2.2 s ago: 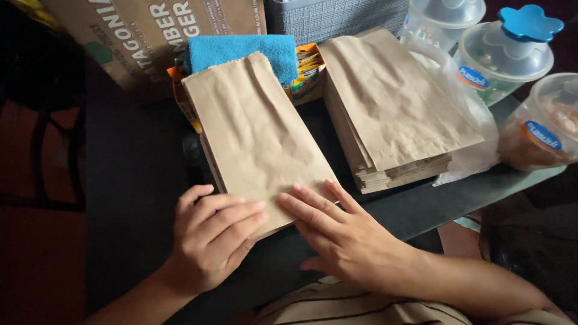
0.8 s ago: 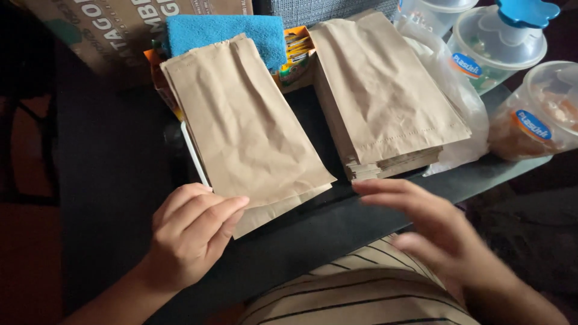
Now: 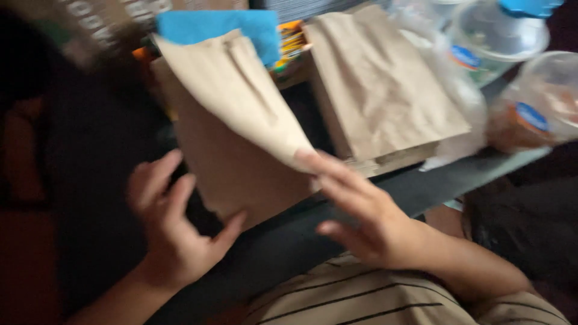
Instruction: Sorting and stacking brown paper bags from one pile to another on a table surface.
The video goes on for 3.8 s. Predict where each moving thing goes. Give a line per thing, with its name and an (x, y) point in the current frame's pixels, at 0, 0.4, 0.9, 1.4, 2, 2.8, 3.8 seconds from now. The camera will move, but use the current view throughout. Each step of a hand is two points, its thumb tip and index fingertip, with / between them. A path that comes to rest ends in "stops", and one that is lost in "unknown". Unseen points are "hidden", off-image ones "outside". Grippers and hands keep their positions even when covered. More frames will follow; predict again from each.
brown paper bag: (242, 104) (442, 51) (396, 80) (396, 80) (396, 80) hidden hidden
brown paper bag: (239, 181) (239, 181) (239, 181) (247, 137) (363, 52) (418, 74) (365, 89)
left hand: (243, 212)/(193, 180) (254, 212)/(244, 191) (245, 226)/(254, 199) (232, 224)/(254, 206) (238, 226)/(224, 223) (321, 111)/(365, 81) (337, 115)/(326, 111)
right hand: (328, 226)/(324, 179) (482, 148)/(477, 92) (484, 195)/(428, 154) (310, 253)/(287, 228) (423, 201)/(421, 119) (447, 199)/(427, 117) (479, 123)/(432, 130)

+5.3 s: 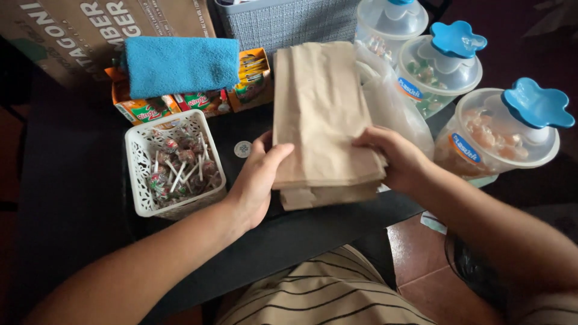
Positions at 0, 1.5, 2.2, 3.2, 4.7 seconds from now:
stack of brown paper bags: (325, 126) (392, 107) (225, 162) (245, 152) (252, 160)
white basket of lollipops: (176, 166) (191, 137) (184, 114) stops
left hand: (298, 138)/(277, 129) (201, 160)/(190, 164) (170, 234)/(85, 140) (190, 204)/(130, 148) (187, 221)/(110, 152)
right hand: (358, 145)/(348, 139) (432, 141)/(428, 89) (277, 147)/(246, 102) (326, 152)/(331, 100) (339, 178)/(330, 132)

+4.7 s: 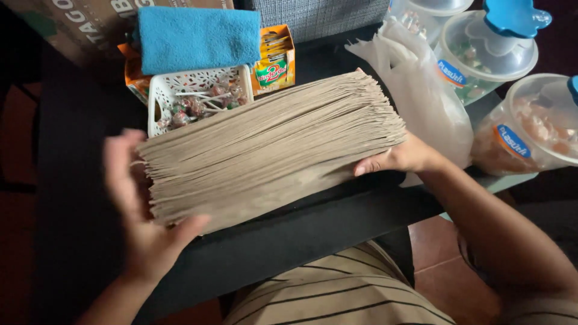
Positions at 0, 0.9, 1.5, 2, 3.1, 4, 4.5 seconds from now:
stack of brown paper bags: (271, 152) (258, 136) (268, 150) (269, 149) (262, 138) (264, 144) (264, 145)
left hand: (204, 218)/(121, 144) (375, 183)/(374, 85) (189, 204)/(115, 124) (214, 199)/(147, 143) (399, 175)/(371, 55) (372, 161)/(355, 59) (365, 156)/(355, 61)
right hand: (361, 171)/(352, 121) (354, 173)/(339, 129) (361, 161)/(354, 111) (361, 165)/(352, 111) (355, 158)/(351, 83) (461, 139)/(409, 67) (461, 123)/(380, 74)

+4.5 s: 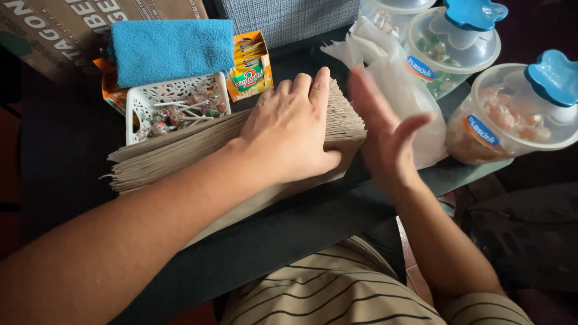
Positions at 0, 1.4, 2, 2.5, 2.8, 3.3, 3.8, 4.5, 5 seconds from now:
stack of brown paper bags: (242, 153) (241, 156) (259, 162) (252, 158) (252, 161) (248, 164) (242, 151) (236, 149) (236, 159)
left hand: (343, 158)/(326, 66) (339, 157)/(328, 70) (193, 214)/(170, 126) (191, 205)/(163, 173) (182, 201)/(166, 180) (175, 176)/(165, 152) (168, 187)/(144, 167) (161, 205)/(89, 134) (167, 193)/(92, 140)
right hand: (425, 121)/(351, 77) (384, 169)/(346, 85) (337, 172)/(326, 158) (336, 168)/(329, 152) (329, 165)/(327, 150) (317, 153)/(313, 127) (323, 167)/(325, 128) (328, 166)/(330, 79) (318, 160)/(313, 108)

